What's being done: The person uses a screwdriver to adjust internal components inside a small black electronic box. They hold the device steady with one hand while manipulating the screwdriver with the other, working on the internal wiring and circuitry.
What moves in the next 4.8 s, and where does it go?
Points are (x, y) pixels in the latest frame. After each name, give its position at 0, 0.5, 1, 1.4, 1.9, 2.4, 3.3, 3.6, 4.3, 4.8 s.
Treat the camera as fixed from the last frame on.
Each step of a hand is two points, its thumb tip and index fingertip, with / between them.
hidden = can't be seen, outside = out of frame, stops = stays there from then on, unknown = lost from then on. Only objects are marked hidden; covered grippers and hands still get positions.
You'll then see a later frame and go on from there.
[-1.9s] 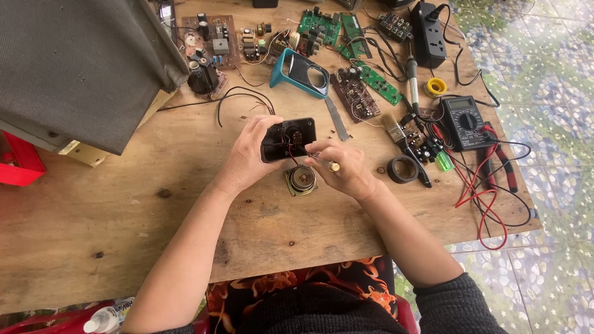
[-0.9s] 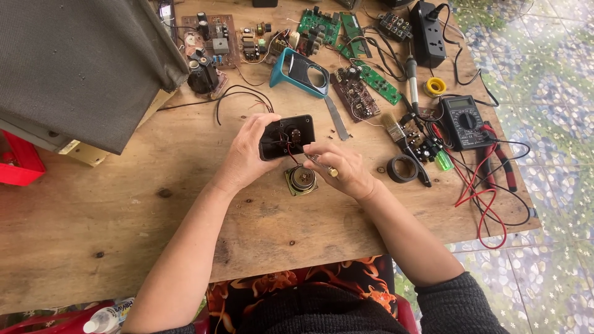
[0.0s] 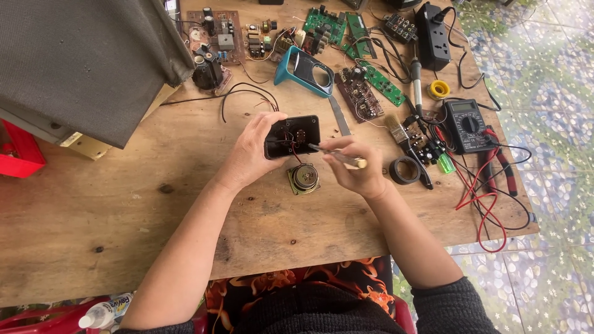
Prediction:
right hand: (321, 158)/(342, 154) (319, 160)/(336, 156) (319, 161)/(335, 159) (321, 158)/(340, 157) (321, 155)/(339, 152) (315, 157)/(331, 155) (315, 156)/(330, 152) (328, 149)/(348, 147) (316, 154)/(329, 150) (312, 155)/(322, 150)

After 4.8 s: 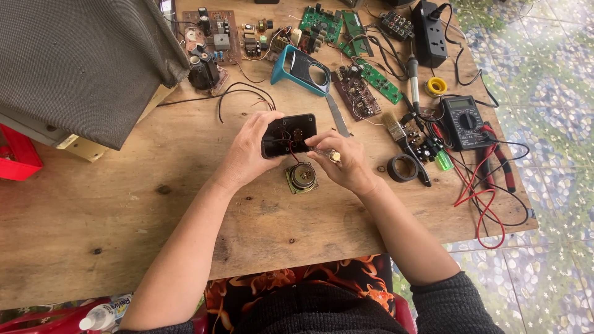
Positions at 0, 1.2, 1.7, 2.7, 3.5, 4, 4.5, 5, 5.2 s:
small black plastic speaker box: (289, 135) (289, 135) (289, 137) (290, 138) (292, 140) (297, 140) stops
clear screwdriver with gold cap: (324, 153) (333, 152) (338, 151) (345, 147) (333, 144) (331, 149) (333, 139) (324, 150) (324, 152)
left hand: (284, 160)/(284, 116) (282, 158)/(283, 116) (281, 159)/(283, 117) (282, 159)/(284, 119) (284, 161)/(288, 122) (287, 161)/(294, 126) stops
right hand: (309, 153)/(319, 149) (318, 153)/(333, 151) (320, 152)/(338, 148) (326, 143)/(349, 143) (317, 140)/(331, 140) (315, 141)/(328, 143) (316, 136)/(335, 126) (310, 147)/(323, 144) (311, 150)/(323, 148)

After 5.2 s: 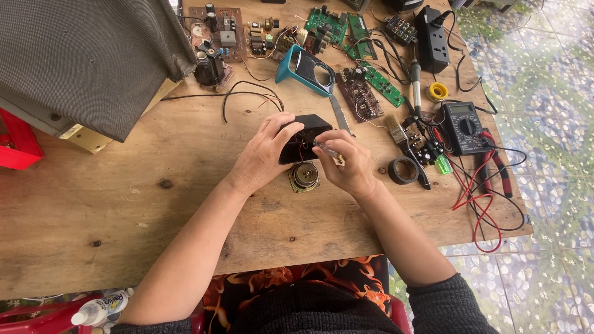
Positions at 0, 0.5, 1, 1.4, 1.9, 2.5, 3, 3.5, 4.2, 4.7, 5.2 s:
clear screwdriver with gold cap: (329, 151) (324, 152) (333, 140) (339, 137) (339, 140) (330, 142) (344, 142) (340, 149) (326, 156) (329, 157) (334, 152)
left hand: (292, 159)/(303, 125) (293, 158)/(303, 125) (293, 159)/(302, 126) (291, 159)/(299, 124) (292, 156)/(298, 120) (287, 157)/(293, 121) (287, 156)/(292, 120) (288, 156)/(293, 117) (289, 154)/(287, 115) stops
right hand: (315, 149)/(328, 147) (311, 148)/(320, 145) (319, 138)/(335, 136) (327, 135)/(342, 132) (324, 138)/(339, 134) (318, 143)/(330, 136) (333, 138)/(352, 132) (326, 147)/(343, 143) (317, 155)/(325, 154) (319, 155)/(328, 154) (322, 151)/(335, 149)

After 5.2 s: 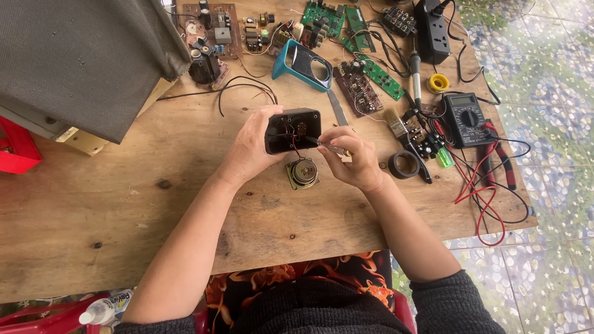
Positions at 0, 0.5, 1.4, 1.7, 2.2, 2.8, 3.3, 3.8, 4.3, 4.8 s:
clear screwdriver with gold cap: (331, 148) (326, 152) (330, 149) (329, 141) (325, 143) (342, 141) (326, 145) (322, 152) stops
right hand: (320, 147)/(332, 145) (315, 149)/(326, 147) (317, 148)/(329, 145) (316, 143)/(329, 139) (313, 145)/(326, 139) (327, 140)/(355, 133) (319, 147)/(330, 142) (313, 147)/(318, 150) (318, 147)/(327, 148) (313, 147)/(320, 149)

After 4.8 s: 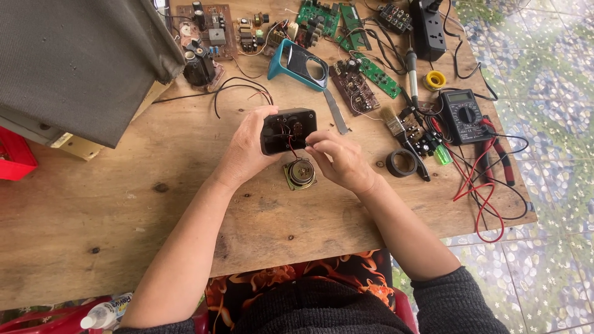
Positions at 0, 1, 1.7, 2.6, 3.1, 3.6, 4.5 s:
clear screwdriver with gold cap: (316, 149) (318, 151) (317, 151) (325, 135) (325, 138) (326, 144) (326, 138)
right hand: (309, 148)/(316, 149) (310, 147)/(319, 149) (311, 147)/(317, 150) (324, 139)/(341, 138) (321, 143)/(334, 143) (316, 146)/(327, 138) (324, 143)/(326, 132)

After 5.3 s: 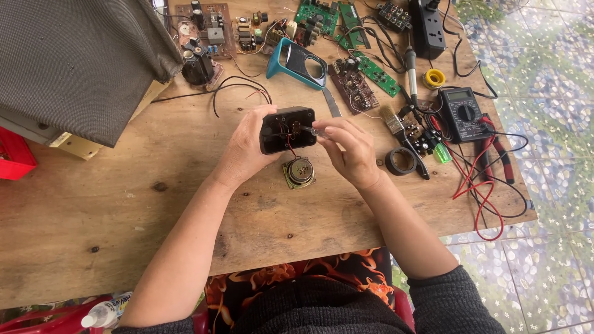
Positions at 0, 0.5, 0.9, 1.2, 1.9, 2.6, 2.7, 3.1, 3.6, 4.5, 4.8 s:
right hand: (319, 139)/(324, 131) (311, 145)/(320, 133) (320, 142)/(314, 135) (320, 136)/(322, 127) (322, 137)/(327, 137) (320, 138)/(326, 144) (319, 139)/(323, 145) (327, 138)/(332, 145) (322, 139)/(326, 146) stops

